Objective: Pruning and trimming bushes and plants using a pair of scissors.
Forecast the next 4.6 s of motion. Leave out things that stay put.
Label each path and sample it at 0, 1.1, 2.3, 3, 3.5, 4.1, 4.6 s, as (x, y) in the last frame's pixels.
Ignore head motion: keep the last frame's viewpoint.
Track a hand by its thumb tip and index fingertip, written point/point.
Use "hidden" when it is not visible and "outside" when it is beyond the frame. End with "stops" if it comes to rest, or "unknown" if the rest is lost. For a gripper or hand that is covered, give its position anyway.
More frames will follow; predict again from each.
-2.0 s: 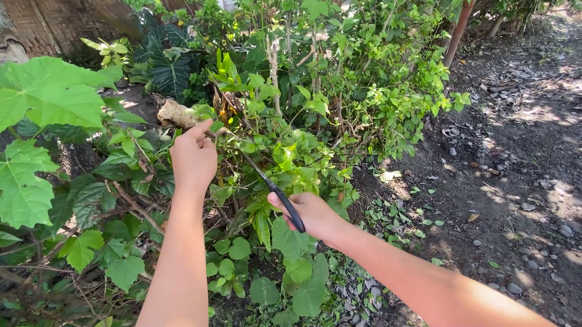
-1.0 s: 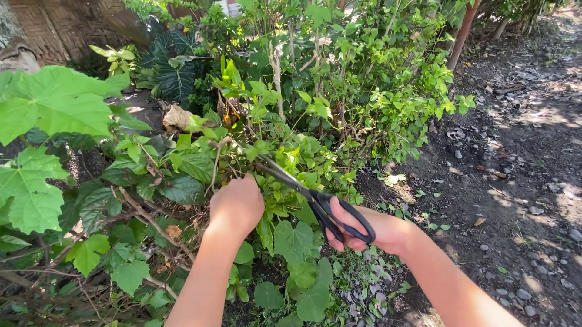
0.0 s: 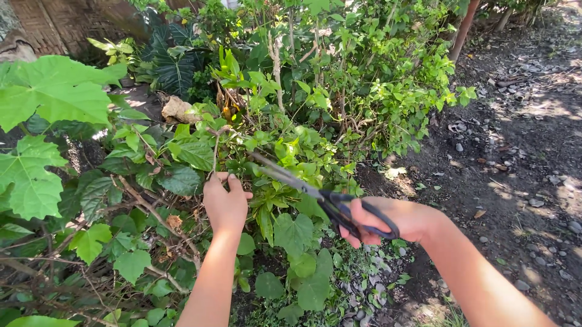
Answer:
black-handled scissors: (322, 196) (287, 206) (285, 206) (285, 211) (284, 207) (291, 215) (291, 207)
left hand: (232, 175)/(231, 177) (242, 183)/(239, 186) (245, 185)/(240, 188) (244, 186)/(239, 190) (246, 190)/(241, 189) (242, 191)/(240, 191) (239, 194)/(239, 193)
right hand: (358, 206)/(350, 238) (292, 215)/(305, 235) (294, 226)/(322, 230) (294, 242)/(320, 233) (285, 228)/(316, 234) (301, 234)/(320, 245) (299, 221)/(314, 237)

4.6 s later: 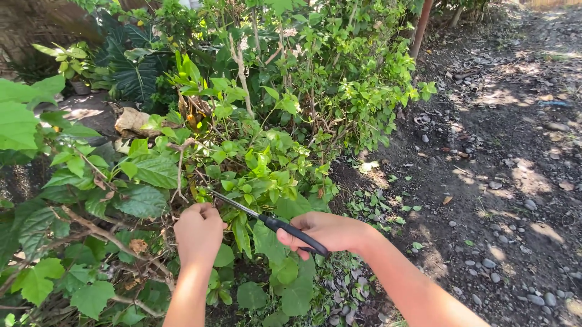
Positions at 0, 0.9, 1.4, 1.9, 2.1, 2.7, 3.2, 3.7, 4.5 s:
black-handled scissors: (266, 220) (259, 222) (250, 220) (291, 236) (307, 231) (315, 232) (299, 235) (297, 228) (274, 217)
left hand: (210, 209)/(211, 207) (208, 209)/(200, 201) (207, 208)/(200, 202) (223, 198)/(216, 182) (235, 193)/(223, 176) (241, 202)/(231, 194) (240, 206)/(232, 199) (241, 207)/(224, 195) (240, 213)/(221, 174)
right hand: (275, 236)/(293, 249) (273, 228)/(290, 255) (256, 226)/(278, 250) (308, 255)/(312, 268) (327, 245)/(328, 264) (333, 259)/(344, 261) (312, 259)/(328, 260) (312, 256)/(327, 252) (297, 222)/(291, 262)

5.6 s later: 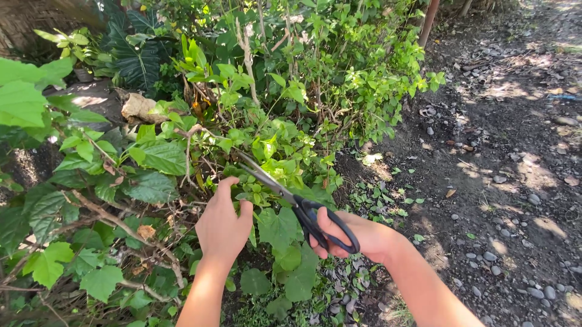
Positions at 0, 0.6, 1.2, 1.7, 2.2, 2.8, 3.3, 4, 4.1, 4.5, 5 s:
black-handled scissors: (297, 203) (298, 201) (276, 199) (276, 209) (258, 209) (264, 211) (294, 208) (279, 204) (279, 206) (280, 204) (278, 210)
left hand: (245, 200)/(233, 179) (246, 190)/(227, 156) (238, 187)/(229, 174) (229, 186)/(225, 184) (231, 185)/(229, 188) (235, 186)/(232, 188) (232, 187)/(229, 183) (235, 188)/(233, 184) (236, 189)/(232, 183) (238, 189)/(235, 186) (238, 195)/(236, 190)
right hand: (320, 210)/(315, 247) (333, 207)/(312, 252) (294, 203)/(298, 241) (295, 215)/(302, 251) (266, 217)/(276, 249) (273, 219)/(280, 252) (305, 239)/(317, 237) (289, 240)/(321, 223) (291, 242)/(322, 224) (289, 239)/(323, 222) (298, 231)/(321, 220)

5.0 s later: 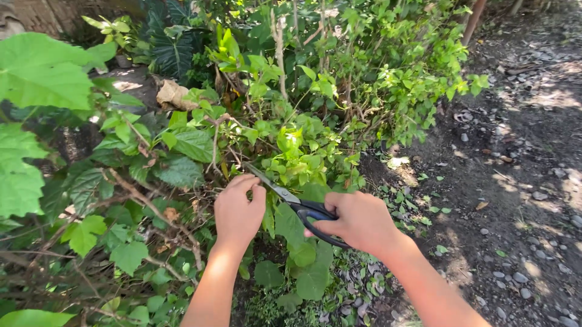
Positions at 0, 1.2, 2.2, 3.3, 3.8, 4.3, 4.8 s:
black-handled scissors: (296, 203) (343, 213) (307, 203) (313, 206) (320, 216) (306, 200) (313, 209)
left hand: (258, 186)/(256, 181) (261, 175)/(254, 154) (264, 179)/(256, 151) (273, 191)/(267, 175) (273, 196)/(267, 186) stops
right hand: (314, 227)/(338, 218) (360, 227)/(359, 255) (318, 219)/(332, 234) (319, 225)/(313, 218) (318, 232)/(318, 222) (303, 207)/(308, 214) (307, 212)/(308, 216)

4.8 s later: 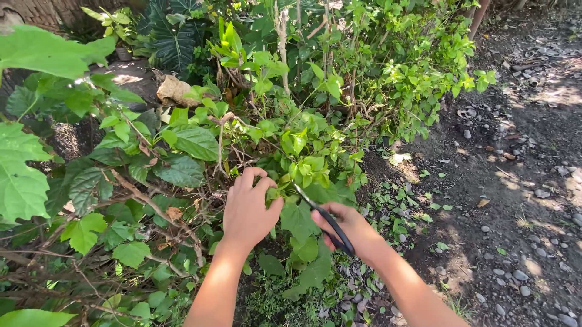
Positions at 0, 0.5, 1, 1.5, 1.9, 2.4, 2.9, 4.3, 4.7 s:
black-handled scissors: (318, 211) (324, 204) (323, 204) (324, 206) (340, 215) (355, 204) (353, 189) (352, 225) (327, 230)
right hand: (313, 213)/(313, 218) (326, 211)/(319, 219) (323, 210)/(319, 221) (323, 211)/(317, 218) (354, 222)/(336, 230) (380, 215)/(352, 218) (373, 193)/(347, 201) (354, 247)/(356, 238) (321, 254)/(332, 232)

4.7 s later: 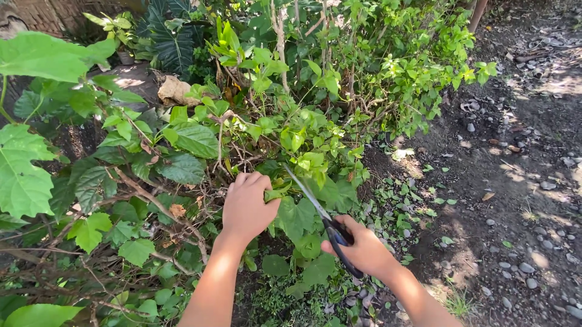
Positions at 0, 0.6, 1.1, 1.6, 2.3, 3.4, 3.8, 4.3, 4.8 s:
black-handled scissors: (328, 223) (329, 227) (340, 217) (332, 216) (335, 209) (335, 214) (319, 203) (329, 216) (326, 218)
right hand: (322, 246)/(333, 226) (326, 246)/(332, 234) (356, 222)/(327, 236) (339, 223)/(327, 236) (340, 212)/(325, 225) (344, 214)/(324, 239) (319, 202)/(311, 221) (323, 214)/(319, 235) (325, 218)/(316, 235)

